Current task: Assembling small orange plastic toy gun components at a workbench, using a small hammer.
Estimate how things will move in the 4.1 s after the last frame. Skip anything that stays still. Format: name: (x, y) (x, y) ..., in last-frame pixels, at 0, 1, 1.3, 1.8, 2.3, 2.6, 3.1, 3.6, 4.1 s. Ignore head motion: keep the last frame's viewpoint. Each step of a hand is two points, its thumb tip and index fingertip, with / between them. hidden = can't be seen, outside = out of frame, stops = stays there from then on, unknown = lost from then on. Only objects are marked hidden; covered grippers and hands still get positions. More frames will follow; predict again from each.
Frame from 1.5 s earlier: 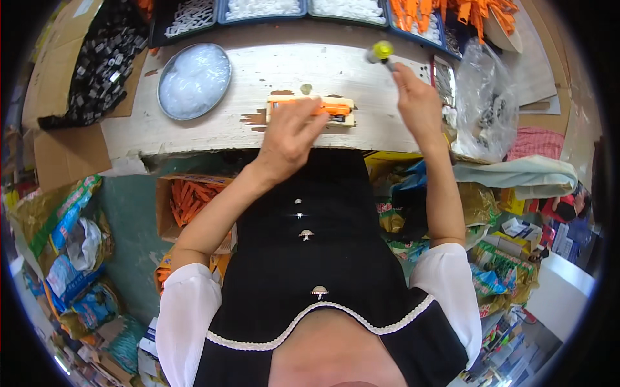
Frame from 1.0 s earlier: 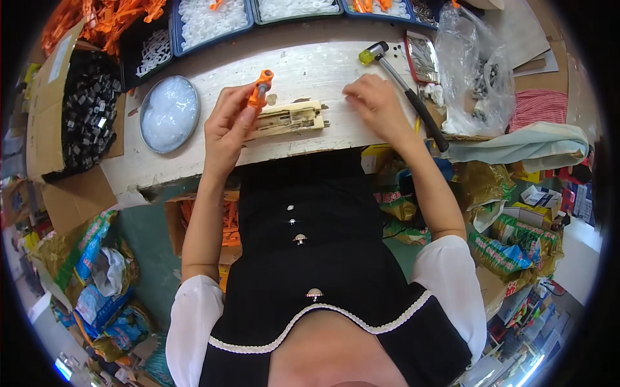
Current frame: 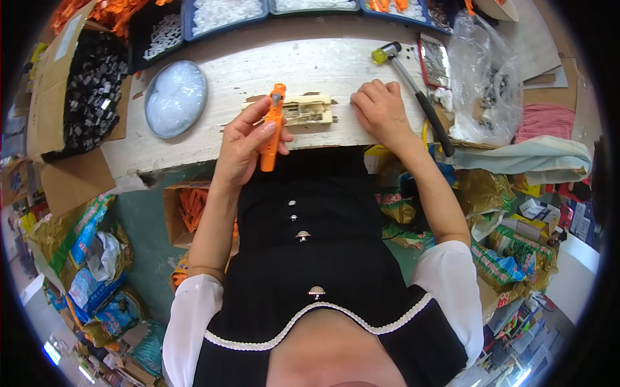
assembled orange toy gun body: (273, 126) (289, 136) (291, 147) (283, 150) (286, 153) (290, 157) (294, 161) (284, 155) (280, 153)
small black ring: hidden hidden (298, 143) (294, 146) (290, 149) (294, 155) (299, 159) (291, 150) (290, 148)
small white tip with thin rod: hidden hidden hidden hidden hidden (376, 105) (345, 117) (301, 137) (289, 149)
left hand: (272, 123)/(278, 98) (293, 150)/(295, 127) (296, 160)/(297, 138) (291, 162)/(289, 140) (293, 169)/(292, 144) (295, 172)/(296, 149) (299, 175)/(301, 159) (289, 169)/(292, 149) (288, 164)/(287, 144)
right hand: (357, 105)/(356, 101) (328, 125)/(330, 121) (309, 146)/(311, 141) (304, 150)/(297, 144) (318, 151)/(301, 147) (387, 102)/(387, 95) (367, 106)/(372, 103) (315, 138)/(309, 128) (299, 150)/(291, 142)

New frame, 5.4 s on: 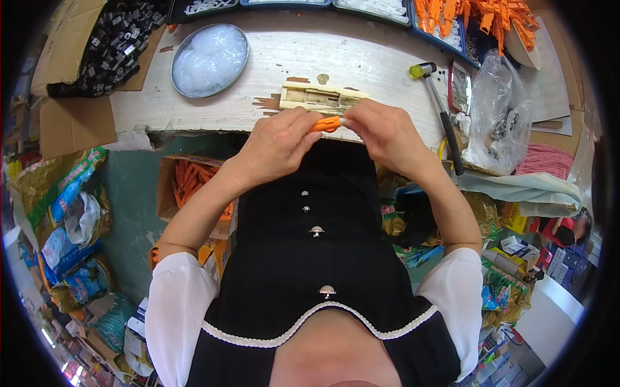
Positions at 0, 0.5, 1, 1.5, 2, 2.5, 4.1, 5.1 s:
assembled orange toy gun body: (320, 125) (319, 128) (330, 124) (346, 113) (367, 58) (364, 31) (362, 27) (353, 26)
orange toy gun half shell: hidden hidden hidden hidden outside outside (346, 100) (342, 98)
left hand: (319, 139)/(320, 122) (313, 136)/(314, 121) (322, 133)/(324, 119) (336, 118)/(340, 107) (353, 67)/(363, 60) (349, 40)/(351, 34) (341, 32)/(339, 32) (174, 24)/(176, 19)
right hand: (351, 126)/(353, 123) (350, 129)/(343, 125) (350, 125)/(351, 123) (362, 113)/(367, 112) (404, 64)/(405, 71) outside (290, 122)/(293, 82) (300, 129)/(299, 85)

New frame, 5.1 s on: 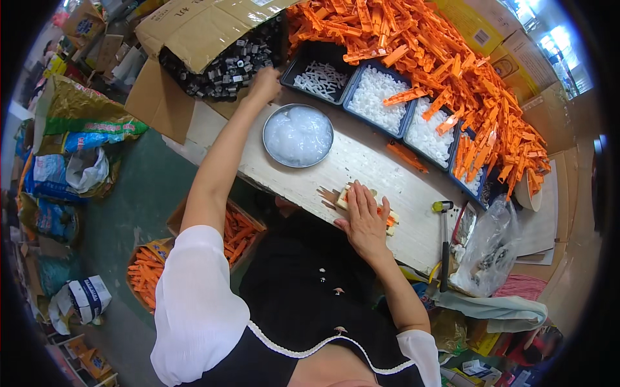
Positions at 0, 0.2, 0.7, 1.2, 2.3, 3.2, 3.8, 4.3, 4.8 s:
orange toy gun half shell: (382, 213) (382, 214) (384, 216) (384, 216) (383, 214) (365, 206) stops
small black and silver block: hidden hidden hidden hidden (248, 115) (305, 160) (348, 196) stops
left hand: (275, 78)/(277, 74) (273, 64)/(278, 59) (262, 96)/(263, 89) (243, 79)/(239, 68) (249, 120)/(246, 115) (359, 196)/(355, 192) (354, 193)/(350, 189) (368, 127)/(356, 121) (374, 99)/(372, 89)

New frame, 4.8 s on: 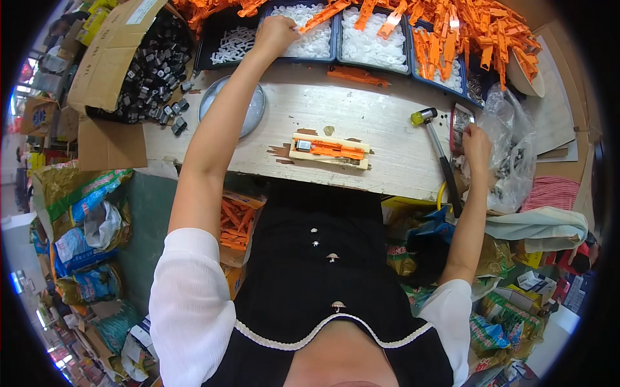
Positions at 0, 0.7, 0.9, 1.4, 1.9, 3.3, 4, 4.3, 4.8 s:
small white plastic gear: hidden (288, 28) hidden hidden hidden (325, 149) (321, 148) (319, 147) hidden
left hand: (299, 36)/(295, 27) (289, 28)/(296, 25) (297, 38)/(304, 33) (318, 50)/(316, 42) (321, 56)/(322, 49) (327, 156)/(328, 135) (313, 142)/(313, 131) (313, 143)/(314, 133) (317, 146)/(312, 138)
right hand: (468, 133)/(468, 132) (466, 130)/(465, 129) (467, 130)/(467, 129) (466, 128)/(467, 126) (461, 130)/(462, 128) (331, 147)/(332, 144) (333, 145)/(334, 142) (327, 145)/(327, 141) (328, 145)/(327, 142)

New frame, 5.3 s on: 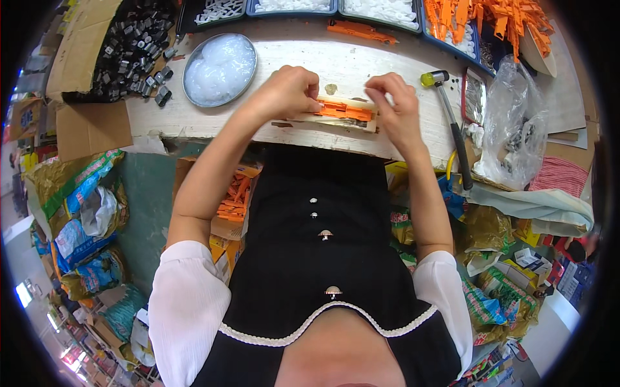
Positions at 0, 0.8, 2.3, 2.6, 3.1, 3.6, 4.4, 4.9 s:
small white plastic lever: hidden hidden (332, 115) (327, 118) (320, 110) (321, 109) hidden hidden
left hand: (316, 105)/(311, 100) outside (328, 117)/(331, 109) (322, 121)/(325, 113) (314, 111)/(318, 107) (318, 117)/(320, 103) (398, 49)/(396, 44) (421, 29)/(424, 36)
right hand: (370, 92)/(371, 89) (408, 107)/(410, 105) (345, 97)/(340, 99) (333, 101)/(329, 107) (333, 112)/(331, 108) (336, 117)/(336, 111) (473, 100)/(473, 96) (471, 101)/(473, 98)

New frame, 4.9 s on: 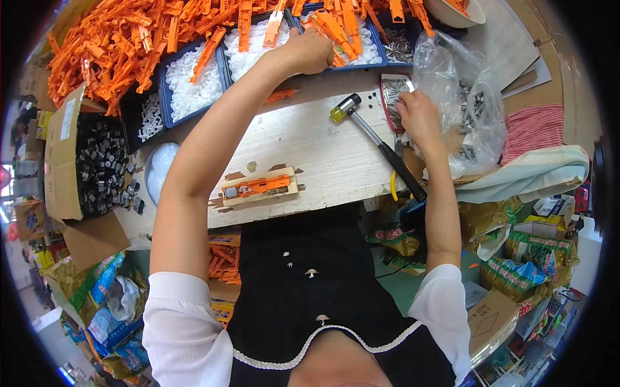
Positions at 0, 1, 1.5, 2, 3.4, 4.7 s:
small green plastic piece: hidden (304, 93) (260, 185) (257, 194) (263, 184) hidden
left hand: (318, 61)/(326, 66) (302, 95)/(306, 88) (257, 189)/(256, 180) (258, 197)/(253, 191) (248, 189)/(244, 185) (257, 185)/(256, 180)
right hand: (402, 104)/(402, 99) (388, 106)/(386, 101) (270, 166)/(267, 168) (264, 174)/(262, 177) (272, 186)/(269, 182) (373, 112)/(373, 105)

